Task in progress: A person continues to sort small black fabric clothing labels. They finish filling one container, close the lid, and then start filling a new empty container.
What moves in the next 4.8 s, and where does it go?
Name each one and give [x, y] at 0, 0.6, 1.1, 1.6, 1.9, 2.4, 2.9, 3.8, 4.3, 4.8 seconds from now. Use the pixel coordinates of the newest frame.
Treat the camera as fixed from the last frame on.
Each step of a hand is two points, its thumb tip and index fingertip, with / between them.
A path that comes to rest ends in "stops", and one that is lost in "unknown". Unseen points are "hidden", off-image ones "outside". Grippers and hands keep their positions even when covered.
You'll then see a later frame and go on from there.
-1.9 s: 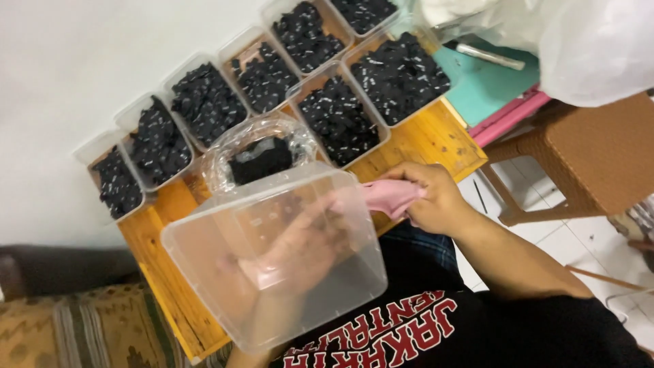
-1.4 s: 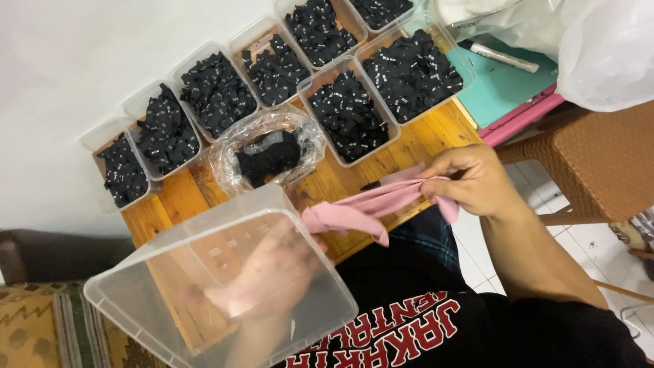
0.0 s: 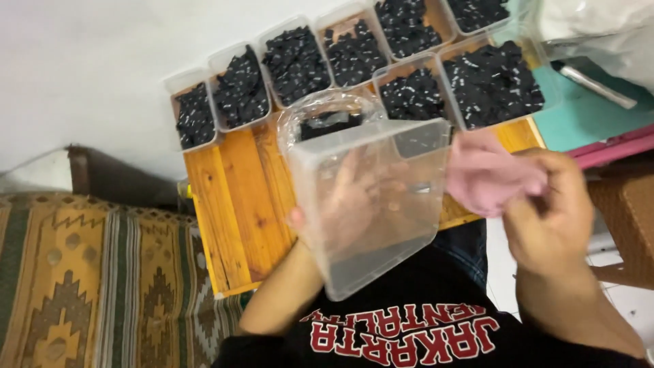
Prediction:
square clear plastic container: [368, 202] [416, 201] [400, 192] [382, 186] [383, 184] [373, 190] [343, 183] [316, 173] [319, 187] [300, 182]
pink cloth: [488, 176] [409, 181] [371, 180] [353, 210] [367, 177] [360, 171] [339, 199] [497, 178] [498, 158] [358, 208]
left hand: [291, 218]/[378, 139] [397, 239]/[392, 145] [364, 200]/[390, 182] [347, 204]/[376, 199] [354, 207]/[376, 162] [335, 202]/[373, 173] [318, 202]/[343, 154] [294, 199]/[300, 149] [256, 230]/[314, 146] [250, 225]/[290, 135]
right hand: [496, 191]/[515, 163] [390, 189]/[399, 172] [357, 191]/[368, 180] [349, 230]/[342, 206] [344, 190]/[344, 168] [358, 185]/[354, 174] [342, 209]/[329, 202] [503, 160]/[477, 191] [508, 134]/[503, 139] [359, 224]/[343, 214]

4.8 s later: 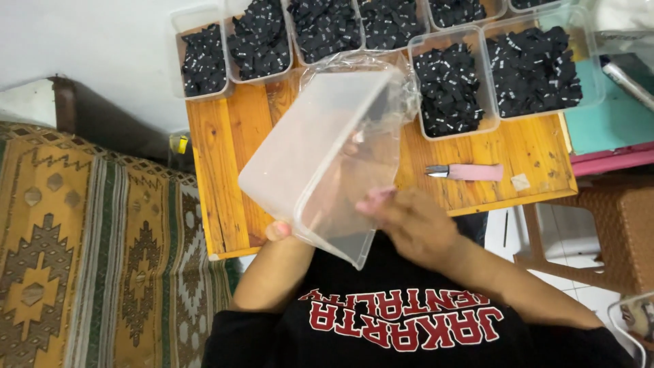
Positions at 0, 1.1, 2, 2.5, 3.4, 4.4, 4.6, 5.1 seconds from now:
square clear plastic container: [325, 166] [310, 182] [210, 178] [288, 145] [199, 187] [191, 192] [193, 193] [197, 191]
pink cloth: [376, 200] [604, 111] [609, 132] stops
left hand: [267, 205]/[320, 111] [258, 179]/[321, 122] [216, 214]/[256, 124] [215, 164]/[294, 114] [144, 201]/[217, 140] [165, 244]/[189, 165] [168, 244]/[192, 164] [172, 226]/[193, 159]
right hand: [378, 218]/[364, 206] [616, 112]/[638, 96] [388, 174]/[407, 147] [392, 162]/[409, 151] [372, 177]/[361, 143] [330, 195]/[335, 159] [329, 194]/[330, 156] [340, 191]/[327, 156]

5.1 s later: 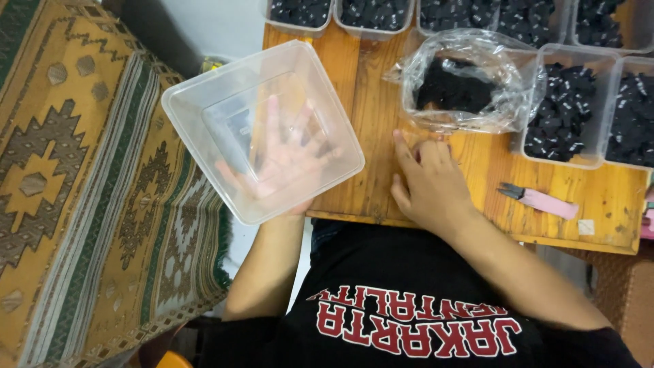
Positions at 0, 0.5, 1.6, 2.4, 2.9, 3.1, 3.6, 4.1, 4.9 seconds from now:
square clear plastic container: [264, 131] [298, 136] [354, 169] [329, 153] [365, 187] [379, 186] [410, 184] [435, 173] [424, 180]
rectangular clear plastic container: [567, 106] [567, 106] [567, 106] [567, 106] [567, 106] [574, 102] [615, 111] [650, 139] [482, 170]
pile of black fabric labels: [560, 111] [560, 111] [560, 111] [560, 111] [560, 111] [568, 106] [602, 117] [626, 140] [439, 187]
left hand: [234, 161]/[264, 93] [245, 171]/[299, 95] [317, 177]/[372, 123] [302, 164]/[362, 107] [347, 159]/[391, 136] [345, 161]/[403, 135] [372, 189]/[422, 140] [380, 161]/[436, 139] [368, 165]/[436, 166]
right hand: [396, 176]/[396, 135] [475, 89]/[477, 83] [509, 91]/[516, 58] [597, 185]/[598, 193] [564, 159]/[547, 166] [565, 148]/[544, 160] [605, 164]/[596, 178] outside [501, 235]/[531, 241]

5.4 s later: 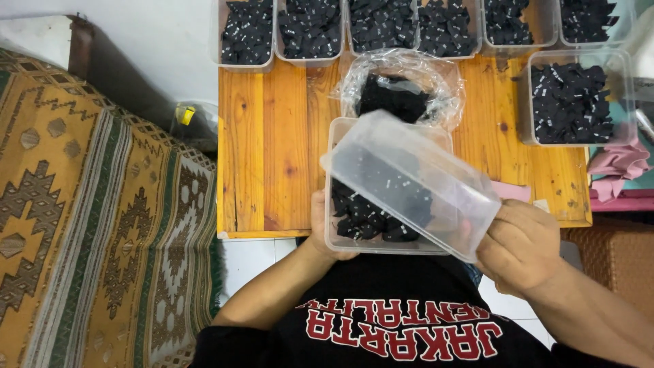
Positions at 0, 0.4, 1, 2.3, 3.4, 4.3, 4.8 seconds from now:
square clear plastic container: [388, 189] [392, 194] [356, 209] [347, 198] stops
pink cloth: [618, 167] [618, 167] [618, 167] [618, 167] [618, 167] [618, 167] [602, 145]
rectangular clear plastic container: [411, 186] [442, 139] [517, 90] [425, 88] [422, 66] [397, 84] [404, 82]
pile of black fabric labels: [380, 199] [385, 197] [352, 202] [349, 197] stops
left hand: [329, 189]/[368, 186] [341, 198]/[355, 202] [288, 201]/[310, 199] [367, 137]/[379, 44] [370, 134]/[348, 46] [355, 133]/[317, 53] [362, 130]/[330, 50]
right hand: [458, 236]/[482, 230] [487, 192]/[494, 215] [551, 137]/[544, 162] [463, 91]/[462, 103] [404, 196]/[444, 152] [407, 211]/[411, 184] [420, 124]/[426, 120]

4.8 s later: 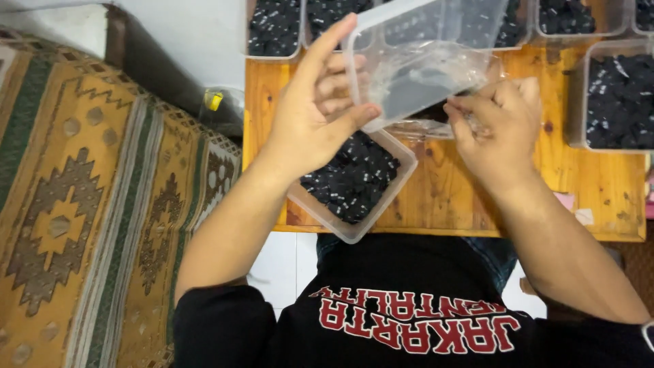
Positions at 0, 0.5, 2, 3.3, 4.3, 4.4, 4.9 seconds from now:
pink cloth: outside [649, 110] hidden hidden [456, 61] [419, 69] [405, 76]
rectangular clear plastic container: [424, 56] [340, 78] [420, 45] [430, 53] [423, 78] [425, 87] [393, 94]
left hand: [377, 110]/[344, 22] [316, 149]/[263, 75] [386, 83]/[392, 35] [413, 114]/[406, 65] [396, 106]/[385, 37] [404, 116]/[394, 41] [379, 118]/[367, 50]
right hand: [444, 106]/[450, 101] [631, 105]/outside [391, 99]/[369, 90] [392, 121]/[395, 116] [425, 96]/[414, 78] [401, 103]/[387, 85] [398, 90]/[400, 68]

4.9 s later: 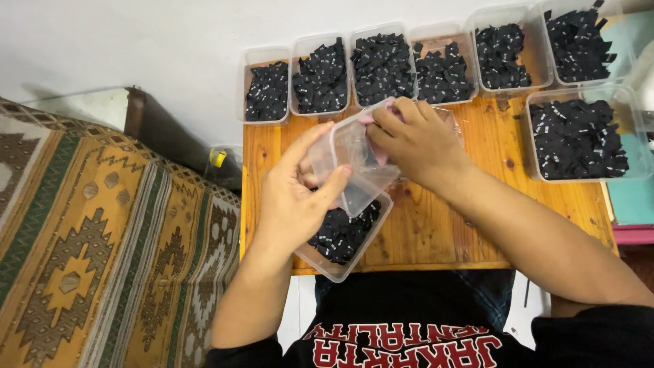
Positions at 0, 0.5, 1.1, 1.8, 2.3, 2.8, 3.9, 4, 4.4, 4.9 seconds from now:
pink cloth: [376, 138] [405, 152] [374, 132] [387, 141] [411, 162] [335, 176] [405, 149] [414, 157] [455, 189] [583, 239]
rectangular clear plastic container: [363, 155] [356, 142] [369, 145] [370, 147] [366, 144] [378, 142] [384, 135] [391, 141] [384, 126] [487, 200]
left hand: [353, 174]/[340, 125] [336, 171]/[322, 121] [345, 187]/[333, 136] [347, 188]/[331, 142] [335, 186]/[315, 138] [346, 191]/[331, 146] [362, 196]/[355, 165] [366, 199]/[361, 169] [360, 188]/[341, 138] [470, 147]/[484, 124]
right hand: [377, 146]/[376, 130] [417, 162]/[410, 158] [373, 129]/[371, 122] [395, 145]/[397, 143] [418, 163]/[422, 163] [345, 180]/[325, 171] [402, 157]/[410, 151] [399, 151]/[409, 149] [461, 186]/[452, 185] [559, 224]/[571, 180]

